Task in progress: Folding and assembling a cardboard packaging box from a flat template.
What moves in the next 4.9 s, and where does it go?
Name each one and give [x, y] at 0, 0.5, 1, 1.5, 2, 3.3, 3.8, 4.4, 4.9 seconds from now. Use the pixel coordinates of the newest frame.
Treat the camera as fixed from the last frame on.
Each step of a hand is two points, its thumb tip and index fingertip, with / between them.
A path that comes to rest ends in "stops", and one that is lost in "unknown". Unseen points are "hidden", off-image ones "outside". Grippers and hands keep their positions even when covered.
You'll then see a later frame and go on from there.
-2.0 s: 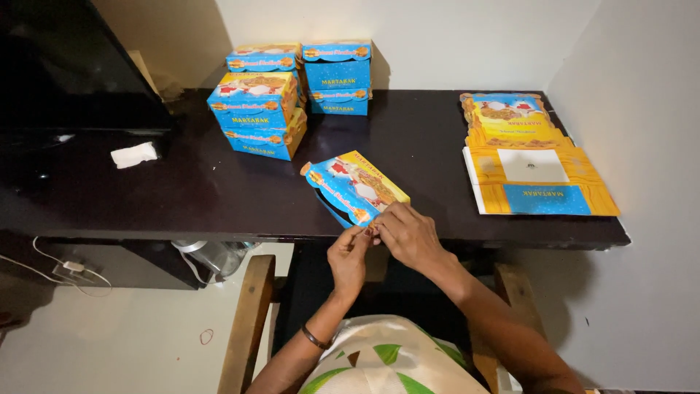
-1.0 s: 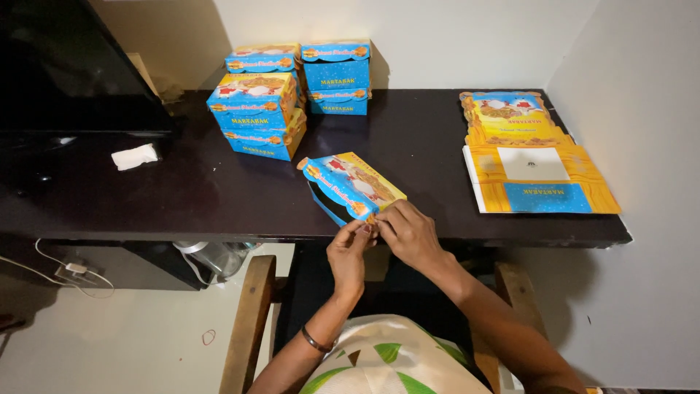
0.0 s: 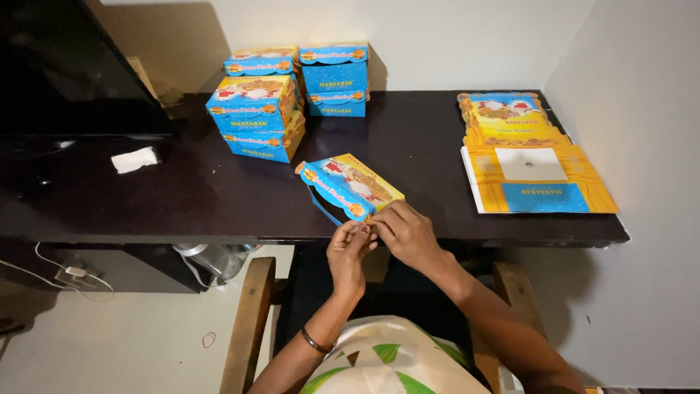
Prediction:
right hand: [377, 221]/[375, 219] [378, 222]/[377, 222] [376, 224]/[376, 228] [375, 223]/[378, 232] [376, 222]/[372, 223] [390, 211]/[385, 207] [378, 220]/[375, 217] [383, 215]/[383, 218] [375, 220]/[373, 214]

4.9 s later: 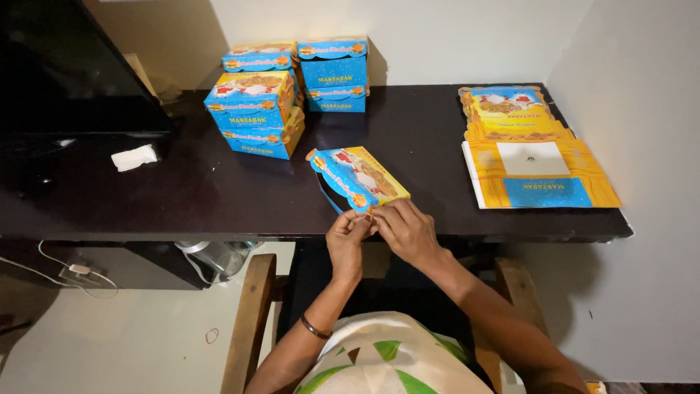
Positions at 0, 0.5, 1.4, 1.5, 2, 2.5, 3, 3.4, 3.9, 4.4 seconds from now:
left hand: [368, 218]/[367, 212] [370, 219]/[371, 211] [377, 218]/[376, 213] [377, 219]/[376, 214] [378, 219]/[379, 217] [381, 222]/[384, 220] [372, 218]/[373, 213] [373, 218]/[373, 216] [370, 215]/[369, 213] [359, 211]/[361, 209]
right hand: [375, 216]/[373, 211] [379, 213]/[380, 209] [384, 215]/[382, 215] [383, 216]/[384, 217] [381, 212]/[381, 211] [386, 214]/[391, 219] [381, 215]/[380, 213] [382, 215]/[377, 217] [383, 219]/[376, 218] [390, 208]/[380, 198]

